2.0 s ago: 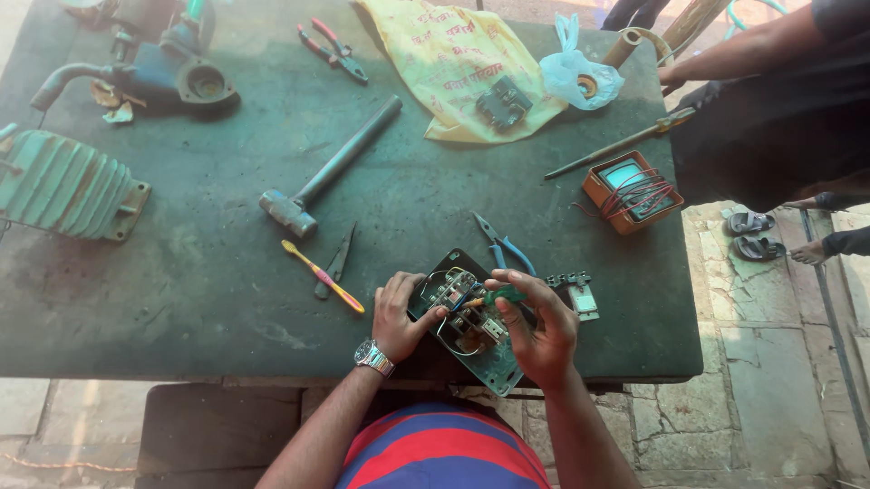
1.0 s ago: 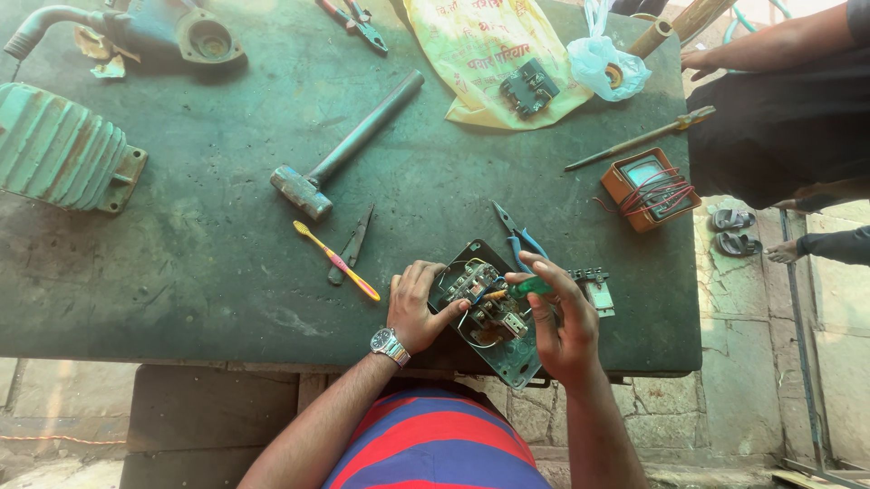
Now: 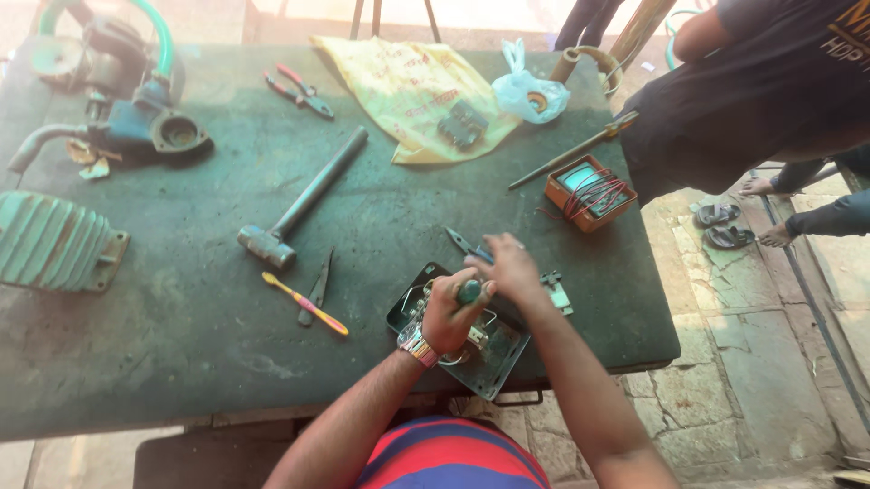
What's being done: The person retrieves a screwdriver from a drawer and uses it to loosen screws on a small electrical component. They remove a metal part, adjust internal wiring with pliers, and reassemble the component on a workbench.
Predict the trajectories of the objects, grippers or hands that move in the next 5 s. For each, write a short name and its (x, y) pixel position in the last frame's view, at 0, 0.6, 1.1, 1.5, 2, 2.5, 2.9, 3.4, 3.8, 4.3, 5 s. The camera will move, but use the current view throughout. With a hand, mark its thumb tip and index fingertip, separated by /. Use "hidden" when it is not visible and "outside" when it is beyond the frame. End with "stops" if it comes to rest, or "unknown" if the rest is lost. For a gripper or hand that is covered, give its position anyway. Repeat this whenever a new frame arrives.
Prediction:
blue-handled needle-nose pliers: (473, 250) (507, 233) (491, 287) (475, 295) (486, 289) (526, 271) (518, 276) (541, 271) (548, 284) (507, 284) (505, 256)
right hand: (462, 255)/(480, 231) (512, 259)/(511, 217) (514, 308)/(493, 270) (502, 313)/(474, 273) (509, 315)/(484, 271) (543, 300)/(529, 242) (531, 301)/(514, 245) (545, 296)/(536, 231) (548, 308)/(531, 242) (515, 311)/(488, 244) (516, 286)/(495, 227)

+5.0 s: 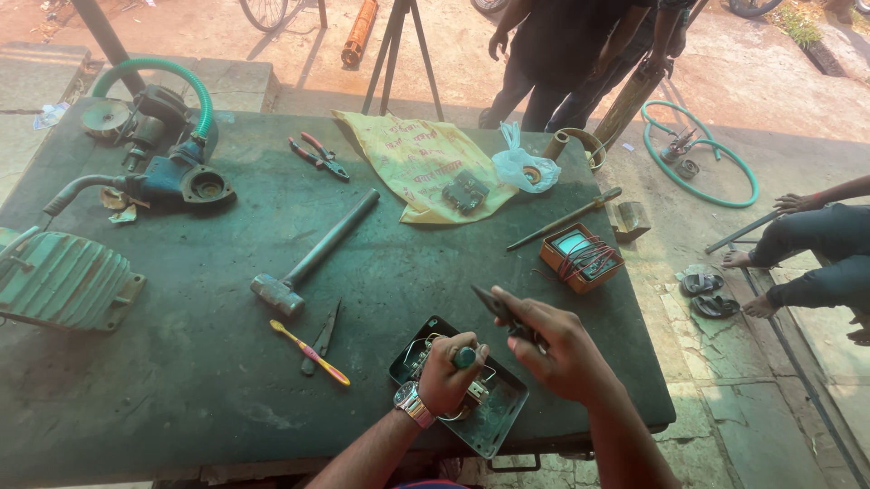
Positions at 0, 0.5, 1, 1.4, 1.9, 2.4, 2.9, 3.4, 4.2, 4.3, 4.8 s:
blue-handled needle-nose pliers: (506, 315) (491, 303) (503, 313) stops
left hand: (488, 349)/(471, 361) (485, 349)/(468, 360) (472, 360)/(470, 339) (412, 361)/(403, 337) (427, 369)/(411, 341) (429, 372)/(412, 345) stops
right hand: (517, 343)/(499, 288) (489, 313)/(490, 287) (449, 353)/(437, 338) (452, 359)/(440, 358) (448, 364)/(445, 340) (458, 366)/(461, 333) (467, 360)/(466, 333) (477, 357)/(471, 333) (476, 361)/(467, 339) (472, 368)/(466, 339) (463, 369)/(469, 334)

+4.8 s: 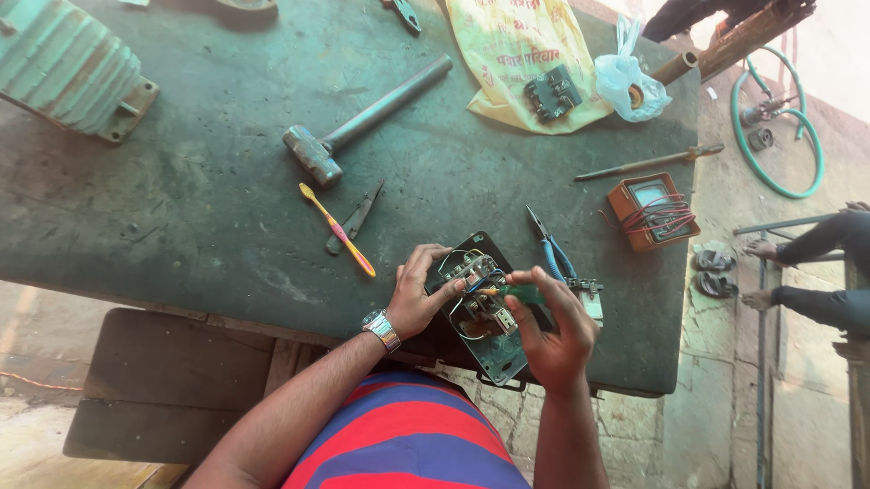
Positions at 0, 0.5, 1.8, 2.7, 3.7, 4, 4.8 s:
green-handled screwdriver: (517, 293) (516, 303) (510, 298) (502, 302) (494, 301) (493, 294) (490, 296)
blue-handled needle-nose pliers: (549, 243) (549, 243) (549, 243) (537, 312) (667, 369) (586, 324) (624, 369)
left hand: (462, 286)/(449, 252) (466, 290)/(453, 255) (537, 301)/(513, 303) (525, 312)/(523, 310) (520, 299)/(499, 308) stops
right hand: (512, 298)/(536, 267) (516, 308)/(550, 280) (561, 280)/(566, 247) (544, 335)/(535, 282) (622, 337)/(666, 299) (581, 336)/(594, 289) (578, 336)/(616, 306)

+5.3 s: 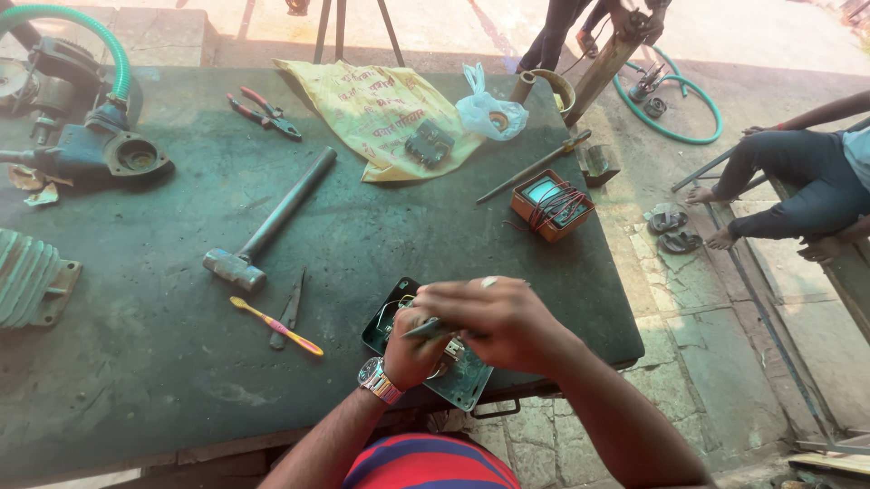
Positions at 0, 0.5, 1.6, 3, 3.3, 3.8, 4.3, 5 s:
green-handled screwdriver: (428, 328) (429, 324) (429, 327) (408, 344) (421, 328) stops
blue-handled needle-nose pliers: (436, 327) (440, 331) (476, 292) (430, 259) stops
left hand: (458, 329)/(449, 334) (451, 327)/(456, 329) (449, 318)/(434, 334) (376, 331)/(367, 311) (392, 350)/(381, 342) (408, 361)/(397, 354) (388, 367)/(386, 356) (395, 347)/(432, 296)
right hand: (467, 336)/(428, 307) (471, 329)/(429, 303) (475, 293)/(429, 260) (420, 339)/(400, 328) (423, 335)/(413, 306) (424, 342)/(416, 311) (431, 338)/(419, 315) (432, 334)/(422, 308)

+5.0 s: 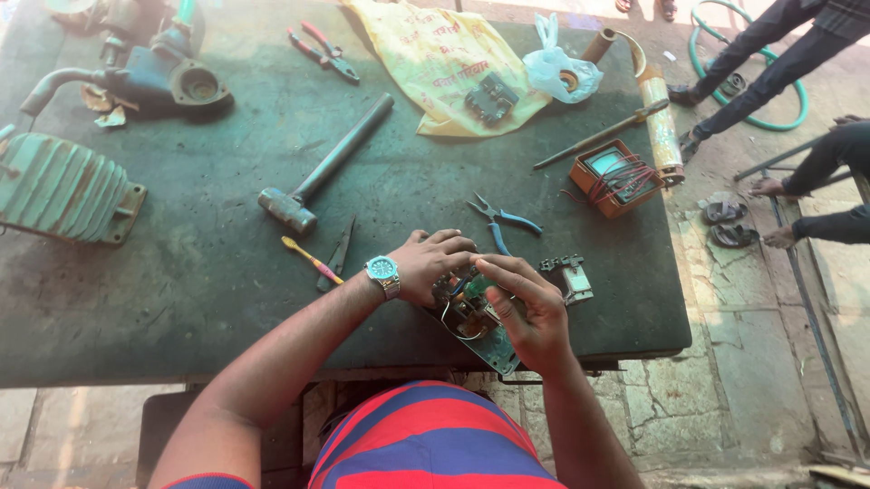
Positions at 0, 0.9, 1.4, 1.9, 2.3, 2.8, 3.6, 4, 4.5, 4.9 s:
green-handled screwdriver: (473, 288) (485, 290) (499, 283) (560, 333) (543, 328) (573, 287) (532, 254) (535, 259) (531, 240) (519, 249)
black metal starter box with wiring: (473, 311) (470, 307) (470, 307) (480, 309) (477, 307) (488, 259) (471, 248) (473, 240) (444, 237) (440, 245)
contactor block with blue and yellow wires: (451, 280) (440, 254) (390, 233) (375, 256) (375, 256) (360, 254) (375, 272) stops
left hand: (437, 303)/(481, 258) (432, 284)/(457, 225) (400, 273)/(387, 196) (393, 283)/(379, 226) (393, 284)/(367, 226) (388, 282)/(353, 226) (402, 297)/(379, 242) stops
right hand: (487, 294)/(480, 267) (505, 290)/(500, 267) (525, 281)/(532, 252) (532, 318)/(554, 317) (532, 318)/(547, 294) (556, 251)/(560, 218) (526, 241)/(518, 197) (535, 243)/(526, 196) (489, 250)/(471, 224) (484, 246)/(465, 233)

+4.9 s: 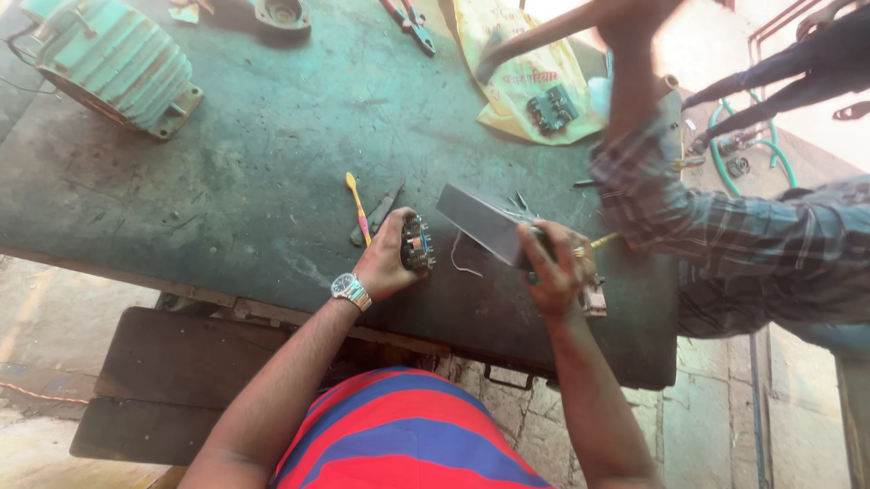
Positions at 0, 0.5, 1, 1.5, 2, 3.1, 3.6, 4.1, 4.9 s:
green-handled screwdriver: (568, 253) (599, 300) (655, 332) (544, 376) (546, 338) (517, 306) (562, 307) (598, 371) (507, 388)
black metal starter box with wiring: (492, 230) (544, 237) (564, 282) (519, 310) (506, 266) stops
contactor block with blue and yellow wires: (417, 243) (410, 244) (326, 183) (399, 254) (496, 310) (444, 267) (404, 251) (451, 259) (508, 251)
yellow and pink toothbrush: (363, 219) (365, 219) (258, 188) (276, 201) stops
dark flat pointed metal tool: (377, 217) (369, 210) (249, 164) (261, 169) stops
left hand: (426, 269)/(413, 213) (421, 273)/(411, 210) (345, 218)/(328, 146) (400, 307)/(397, 203) (481, 381)/(474, 229) (449, 351)/(409, 196) (337, 237)/(408, 189) (383, 230)/(462, 197) (445, 234)/(478, 184)
right hand: (531, 243)/(523, 224) (599, 269)/(616, 240) (612, 308)/(664, 270) (547, 342)/(567, 314) (565, 306)/(568, 291) (485, 277)/(477, 292) (526, 290)/(539, 275) (620, 387)/(614, 363) (489, 341)/(494, 316)

